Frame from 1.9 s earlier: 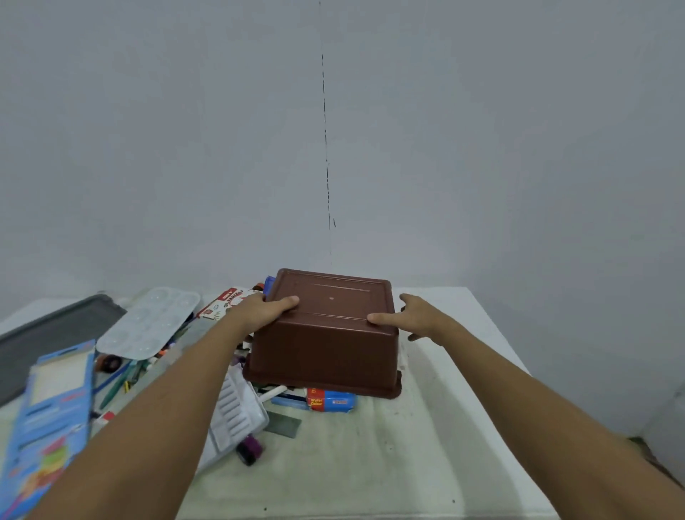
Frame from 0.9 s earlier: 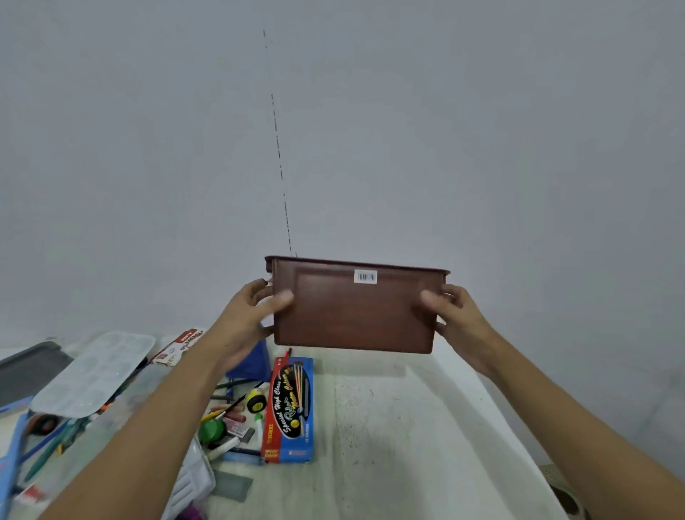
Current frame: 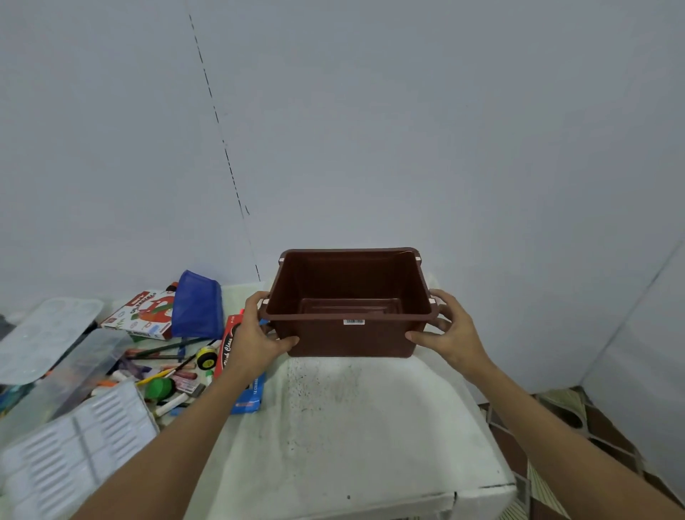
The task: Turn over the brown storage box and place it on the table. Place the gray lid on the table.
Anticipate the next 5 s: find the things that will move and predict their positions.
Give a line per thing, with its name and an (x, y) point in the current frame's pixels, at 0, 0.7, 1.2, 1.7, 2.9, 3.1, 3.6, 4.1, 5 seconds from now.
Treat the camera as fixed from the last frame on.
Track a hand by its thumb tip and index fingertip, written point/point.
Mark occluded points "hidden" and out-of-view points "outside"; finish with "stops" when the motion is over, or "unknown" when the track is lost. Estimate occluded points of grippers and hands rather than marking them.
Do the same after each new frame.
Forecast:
brown storage box: (349, 303) (345, 289) stops
gray plastic lid: outside outside outside outside outside outside outside (163, 209) (353, 428)
left hand: (300, 339)/(275, 295) (292, 326)/(266, 281) (249, 312)/(237, 282) outside outside outside outside (83, 227)/(88, 201) (288, 469)/(264, 390)
right hand: (410, 339)/(425, 294) (388, 298)/(413, 256) (308, 301)/(334, 254) (18, 325)/(41, 287) outside/(4, 317) outside/(12, 298) outside/(28, 212) (217, 225)/(263, 194) (436, 501)/(436, 401)

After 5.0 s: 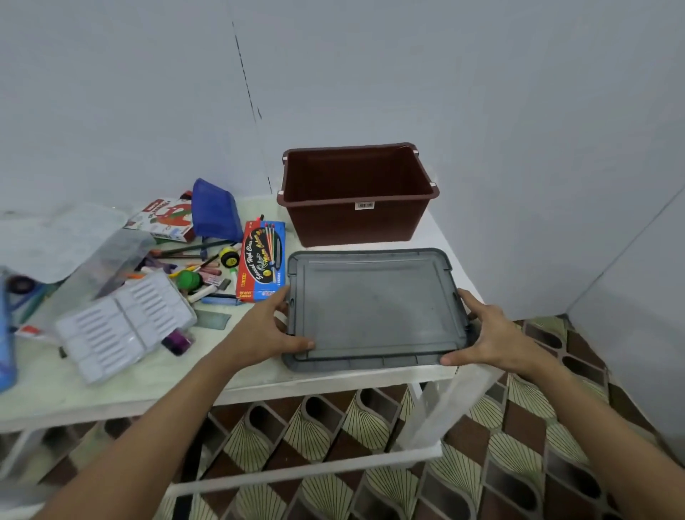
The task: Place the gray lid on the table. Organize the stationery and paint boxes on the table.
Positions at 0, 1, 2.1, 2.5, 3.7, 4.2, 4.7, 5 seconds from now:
gray plastic lid: (375, 307) (364, 294) (188, 301) stops
clear plastic container: (94, 281) (94, 281) (94, 281) (97, 280) (73, 312) (96, 376) (111, 374) (116, 369)
left hand: (315, 341)/(288, 281) (303, 306)/(284, 273) outside (42, 304)/(41, 275) outside outside outside outside
right hand: (445, 364)/(449, 291) (395, 328)/(410, 255) (47, 329)/(69, 286) (60, 316)/(81, 278) (30, 335)/(82, 273) (51, 403)/(105, 330) (60, 403)/(123, 331) (60, 394)/(130, 324)

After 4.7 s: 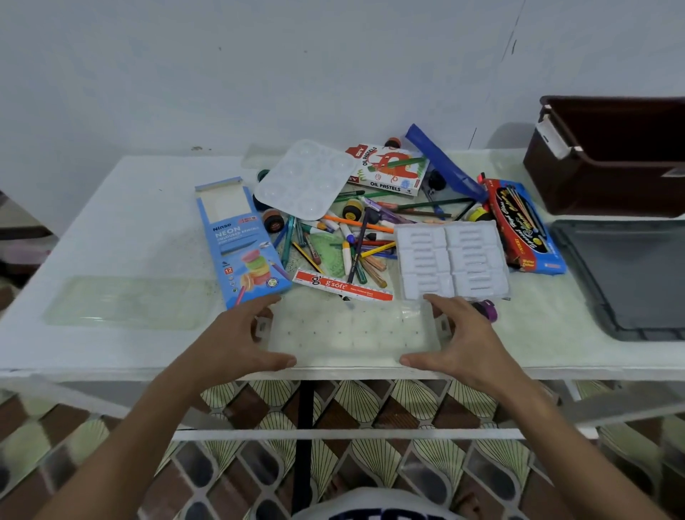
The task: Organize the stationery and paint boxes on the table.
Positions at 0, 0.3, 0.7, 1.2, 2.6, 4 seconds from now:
light blue neon colored pencil box: (241, 242) (241, 242) (238, 236) (234, 229) (116, 217) (114, 210)
white ridged plastic tray: (452, 259) (452, 259) (447, 254) (449, 252) (184, 217) (181, 218)
left hand: (297, 357)/(281, 293) (302, 353)/(279, 290) (267, 249)/(228, 222) (271, 251)/(206, 212) (135, 240)/(96, 224) (236, 160)/(239, 162)
right hand: (401, 362)/(423, 292) (401, 353)/(429, 284) (422, 267)/(448, 209) (422, 246)/(419, 212) (179, 215)/(207, 190) (323, 172)/(341, 146)

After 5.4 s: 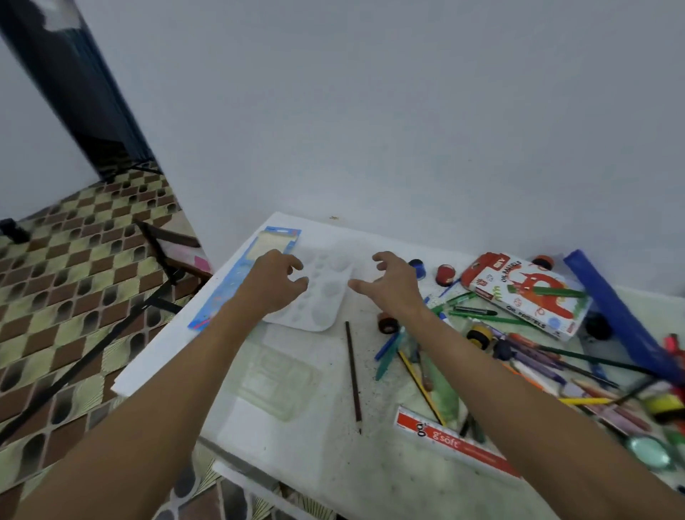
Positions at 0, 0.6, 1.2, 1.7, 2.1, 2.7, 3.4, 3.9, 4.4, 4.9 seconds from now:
red and white oil pastels box: (527, 294) (537, 295) (536, 278) (384, 206) (248, 260) (248, 270) (238, 281) stops
blue pencil pouch: (621, 316) (621, 316) (630, 288) (471, 228) (307, 248) (313, 266) stops
red and blue pencil box with black oval: outside outside outside outside hidden hidden outside outside outside (534, 282)
left hand: (307, 277)/(299, 267) (534, 310)/(510, 266) (517, 256)/(510, 255) (353, 213)/(357, 214) (227, 275)/(229, 264) (285, 286)/(272, 276) (588, 366)/(581, 339) (555, 364)/(543, 334) (527, 367)/(510, 330) (454, 334)/(437, 307)
right hand: (349, 280)/(373, 257) (603, 318)/(640, 298) (658, 308)/(644, 306) (502, 242)/(491, 232) (338, 262)/(333, 255) (333, 302)/(340, 272) outside outside outside (564, 321)/(553, 307)

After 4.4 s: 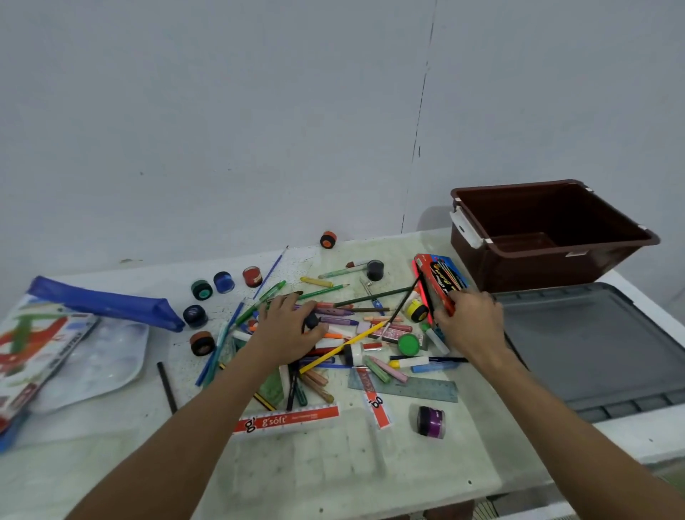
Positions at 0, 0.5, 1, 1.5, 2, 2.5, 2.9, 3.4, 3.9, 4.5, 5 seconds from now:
red and blue pencil box with black oval: (441, 284) (290, 256) (65, 313) (80, 336) (106, 340) (97, 340) stops
brown paint jar with black lid: (202, 343) (202, 343) (202, 343) (202, 343) (202, 343) (202, 343) (202, 343) (202, 343) (198, 339) (198, 336) (219, 415)
yellow paint jar with black lid: (284, 316) (284, 316) (284, 316) (284, 316) (284, 316) (284, 316) (284, 316) (284, 316) (282, 315) (276, 306) (266, 408)
left hand: (326, 324)/(315, 301) (256, 325)/(246, 308) (134, 400)/(112, 375) (110, 423)/(81, 394) (153, 403)/(133, 390) (278, 454)/(257, 395) (262, 511)/(234, 420) (256, 462)/(227, 397) (209, 337)/(184, 333) (204, 339)/(189, 336) (231, 429)/(222, 404)
right hand: (440, 302)/(452, 308) (322, 278)/(316, 270) (123, 329)/(114, 312) (112, 349)/(97, 343) (174, 364)/(159, 346) (339, 437)/(345, 380) (353, 497)/(358, 402) (344, 472)/(362, 377) (279, 334)/(292, 304) (265, 321)/(272, 316) (247, 438)/(251, 412)

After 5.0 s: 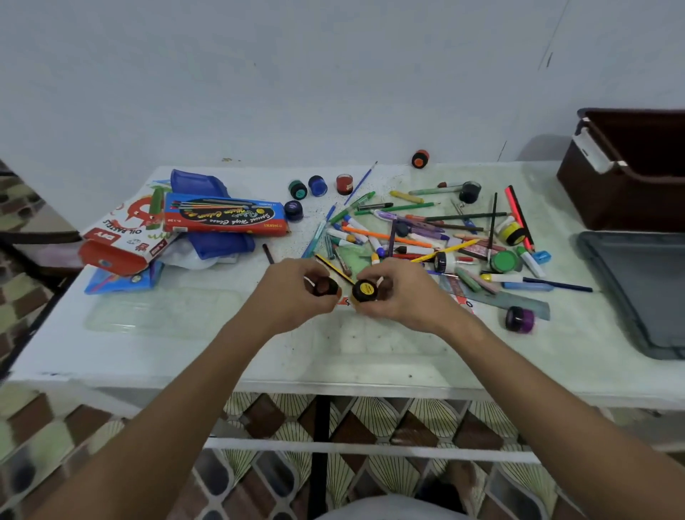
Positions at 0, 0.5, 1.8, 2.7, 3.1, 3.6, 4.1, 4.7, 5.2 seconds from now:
brown paint jar with black lid: (324, 287) (327, 314) stops
yellow paint jar with black lid: (365, 289) (353, 315) stops
dark blue paint jar with black lid: (293, 210) (293, 210) (293, 210) (293, 210) (293, 208) (288, 192) (311, 252) (322, 322) (324, 334)
green paint jar with black lid: (298, 190) (298, 190) (298, 190) (298, 190) (298, 190) (300, 171) (343, 246) (359, 333) (350, 339)
left hand: (339, 296)/(330, 276) (334, 324)/(334, 303) (329, 325)/(330, 311) (294, 204)/(280, 188) (303, 208)/(281, 195) (293, 195)/(281, 188) (315, 265)/(314, 246) (328, 339)/(322, 315) (333, 347)/(327, 318)
right hand: (353, 306)/(355, 287) (345, 332)/(348, 309) (349, 324)/(345, 314) (329, 199)/(331, 180) (302, 198)/(294, 174) (300, 175)/(289, 161) (335, 267)/(329, 241) (349, 351)/(347, 318) (351, 353)/(349, 330)

